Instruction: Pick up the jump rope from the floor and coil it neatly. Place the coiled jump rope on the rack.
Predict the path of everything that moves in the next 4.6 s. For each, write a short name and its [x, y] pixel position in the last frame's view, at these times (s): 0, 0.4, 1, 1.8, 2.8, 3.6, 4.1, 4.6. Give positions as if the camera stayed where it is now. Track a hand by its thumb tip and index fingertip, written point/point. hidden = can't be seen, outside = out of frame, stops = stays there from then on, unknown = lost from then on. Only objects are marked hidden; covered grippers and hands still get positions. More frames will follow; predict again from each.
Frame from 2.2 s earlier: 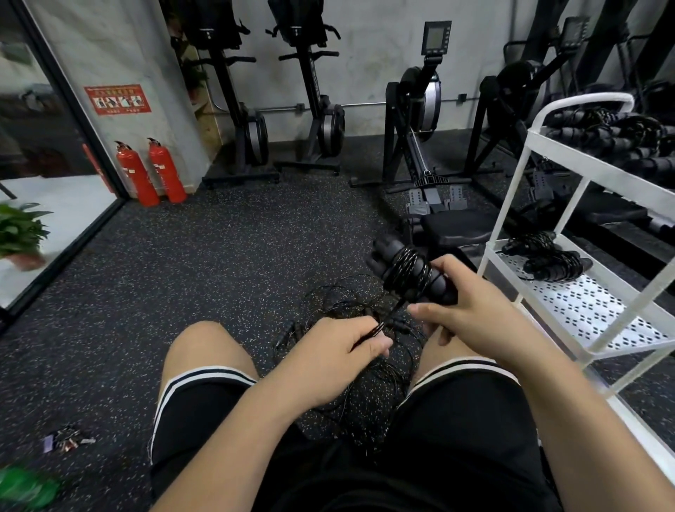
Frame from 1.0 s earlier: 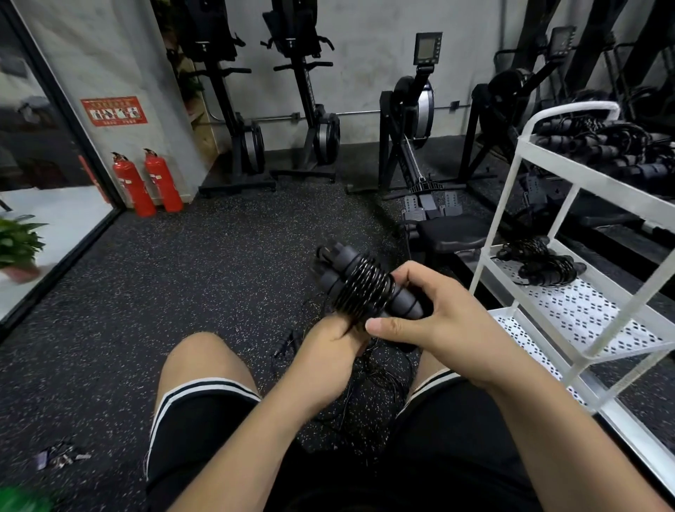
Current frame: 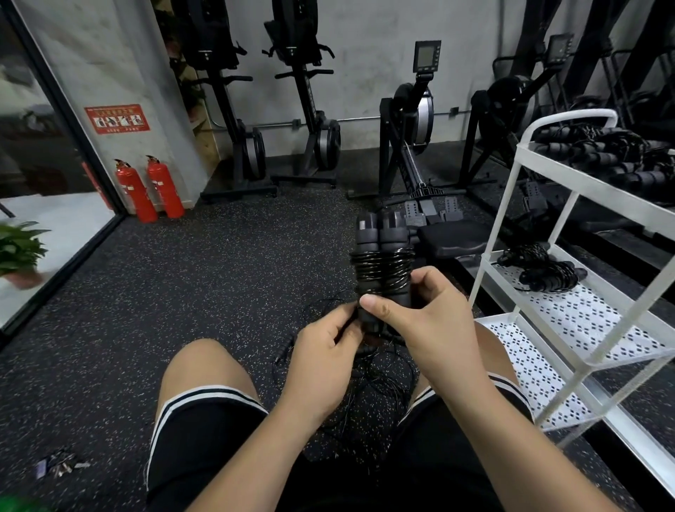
black jump rope with foam handles: [382, 272] [387, 283] [385, 266] [369, 272] [428, 273] [591, 298] [597, 315] [593, 321]
left hand: [357, 321]/[377, 301] [365, 334]/[379, 304] [365, 325]/[377, 323] [354, 313]/[361, 294] [420, 273]/[409, 258] [559, 283]/[558, 274] [551, 300]/[555, 293] [476, 276]/[485, 271]
right hand: [362, 300]/[392, 292] [386, 329]/[398, 298] [372, 290]/[398, 285] [362, 301]/[389, 288] [422, 289]/[446, 274] [573, 286]/[603, 294] [571, 309]/[578, 304] [521, 281]/[527, 262]

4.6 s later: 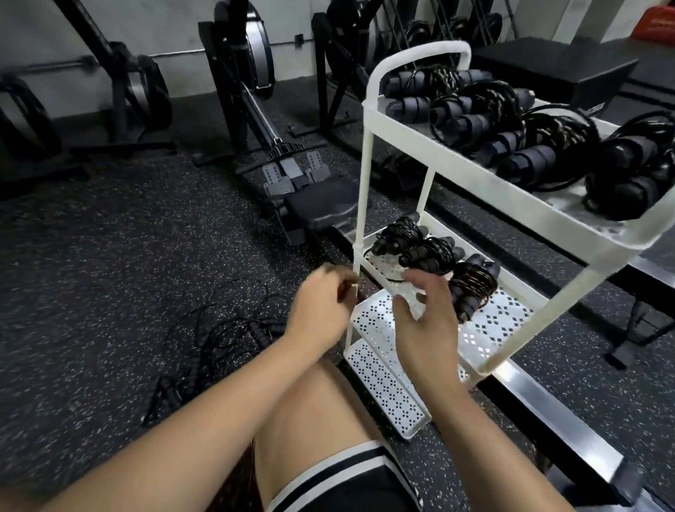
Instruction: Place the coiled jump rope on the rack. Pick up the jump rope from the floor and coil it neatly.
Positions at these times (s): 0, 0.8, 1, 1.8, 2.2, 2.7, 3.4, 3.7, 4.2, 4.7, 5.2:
black jump rope with foam handles: hidden [245, 361] [245, 361] [245, 357] [238, 312] [192, 273] [221, 322] [200, 352] [163, 353] [160, 237] [191, 327]
left hand: [348, 290]/[357, 280] [241, 378]/[242, 376] [246, 374]/[247, 370] [250, 361]/[244, 352] [242, 321]/[236, 310] [200, 286]/[194, 270] [153, 368]/[167, 369] [111, 319]/[134, 322] [71, 256]/[99, 259] [158, 333]/[187, 337] [80, 313]/[114, 321]
right hand: [399, 299]/[402, 274] [291, 361]/[288, 363] [286, 364]/[285, 365] [281, 360]/[277, 361] [251, 330]/[248, 324] [203, 302]/[191, 290] [163, 330]/[141, 306] [154, 352]/[170, 313] [125, 345]/[138, 342] [92, 203]/[98, 205] [158, 331]/[137, 313]

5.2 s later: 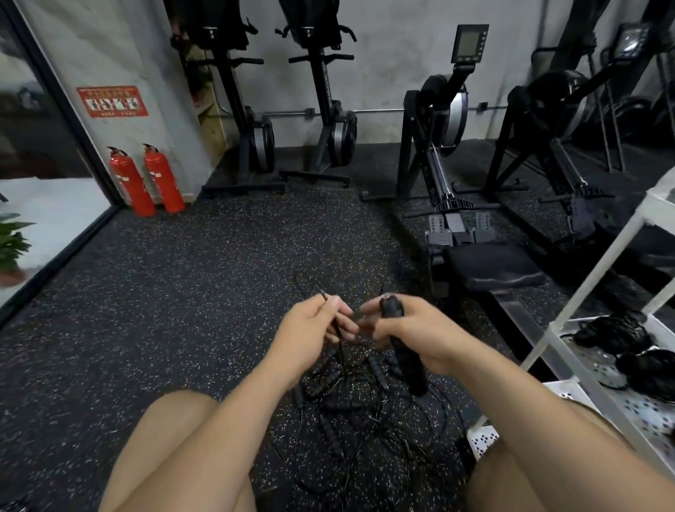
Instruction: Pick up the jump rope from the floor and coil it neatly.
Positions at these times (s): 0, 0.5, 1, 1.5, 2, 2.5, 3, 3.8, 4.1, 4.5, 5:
black jump rope with foam handles: [402, 344] [382, 353] [431, 300] [422, 351] [390, 352] [417, 329] [420, 321] [444, 299] [433, 310] [454, 295] [405, 343]
left hand: [332, 301]/[348, 316] [303, 268]/[330, 279] [400, 386]/[403, 389] [353, 306]/[368, 318] [322, 271]/[340, 278] [374, 306]/[383, 315] [376, 329]/[382, 334] [316, 329]/[337, 308] [388, 335]/[397, 339] [369, 348]/[377, 358] [371, 326]/[382, 330]
right hand: [376, 337]/[364, 316] [349, 336]/[353, 334] [409, 261]/[415, 261] [390, 344]/[375, 322] [345, 339]/[348, 328] [383, 301]/[387, 297] [389, 293]/[399, 289] [421, 266]/[432, 263] [407, 275]/[419, 271] [435, 258]/[447, 255] [369, 314]/[375, 317]

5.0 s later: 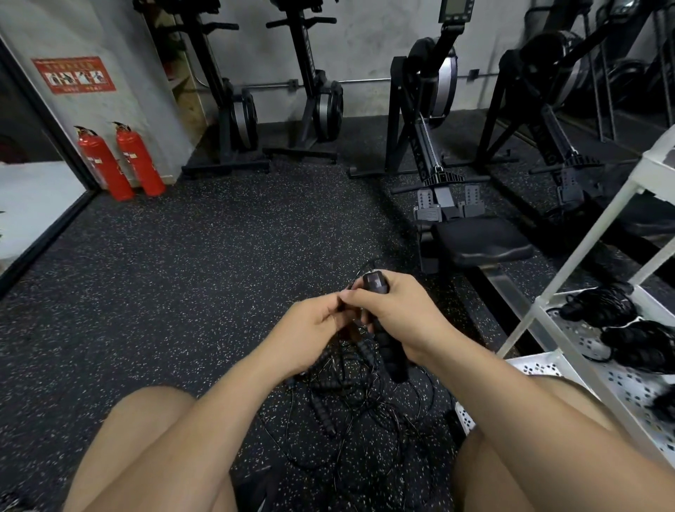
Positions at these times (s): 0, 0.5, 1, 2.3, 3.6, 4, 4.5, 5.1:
black jump rope with foam handles: [386, 326] [416, 287] [445, 272] [405, 307] [394, 326] [386, 321] [408, 297] [394, 321]
left hand: [351, 310]/[362, 313] [336, 339]/[350, 339] [338, 335]/[338, 337] [329, 289]/[348, 298] [327, 267]/[342, 267] [292, 246]/[308, 252] [393, 332]/[391, 334] [347, 273]/[359, 280]
right hand: [348, 297]/[354, 299] [384, 249]/[393, 249] [435, 222]/[441, 228] [362, 283]/[362, 269] [360, 314]/[353, 300] [341, 309]/[347, 300] [373, 262]/[382, 249] [363, 303]/[354, 285]

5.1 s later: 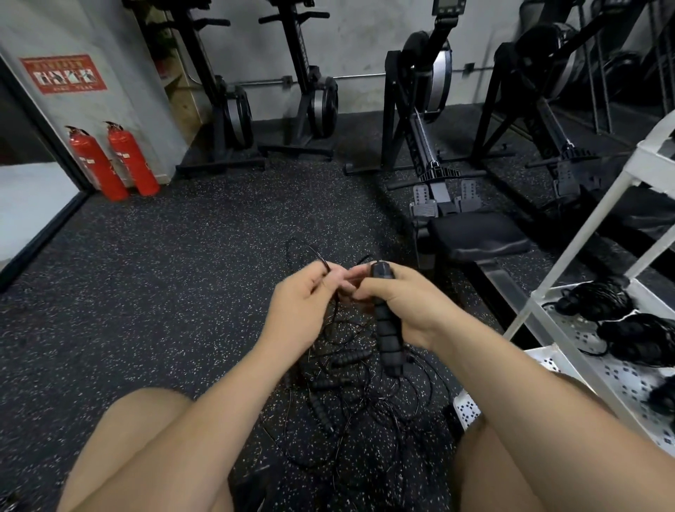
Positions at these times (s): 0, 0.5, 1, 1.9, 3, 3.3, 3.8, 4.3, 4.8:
black jump rope with foam handles: [387, 319] [369, 322] [407, 284] [370, 338] [410, 297] [394, 333] [350, 358] [322, 355] [354, 331]
left hand: [339, 271]/[351, 277] [302, 248]/[318, 250] [380, 336]/[377, 332] [290, 258]/[308, 265] [370, 343]/[380, 352] [340, 302]/[350, 312] [293, 259]/[305, 261] [287, 256]/[307, 262] [346, 315]/[344, 299]
right hand: [355, 301]/[346, 283] [328, 302]/[334, 295] [379, 245]/[385, 235] [324, 323]/[327, 312] [376, 260]/[379, 251] [360, 319]/[344, 300] [314, 343]/[313, 326] [298, 329]/[306, 322] [336, 289]/[345, 284]

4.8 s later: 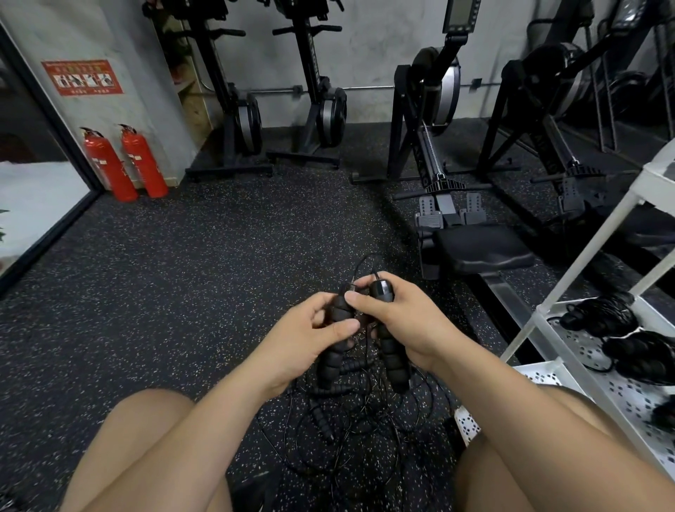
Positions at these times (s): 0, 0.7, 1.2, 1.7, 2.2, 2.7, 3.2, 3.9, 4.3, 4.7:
black jump rope with foam handles: [363, 338] [354, 322] [352, 320] [340, 302] [339, 313] [355, 401] outside [387, 444] [364, 403] [391, 346]
left hand: [356, 322]/[354, 306] [342, 302]/[341, 293] [340, 304]/[343, 295] [328, 288]/[335, 282] [328, 299]/[333, 289] [269, 323]/[264, 335] [270, 395]/[284, 474] [340, 390]/[344, 408] [327, 458]/[341, 491] [357, 446]/[352, 484]
right hand: [347, 296]/[354, 291] [346, 287]/[357, 278] [344, 286]/[355, 277] [337, 289]/[337, 263] [343, 306]/[338, 273] [343, 456]/[352, 405] outside outside/[381, 476] outside/[356, 432] [391, 404]/[384, 318]

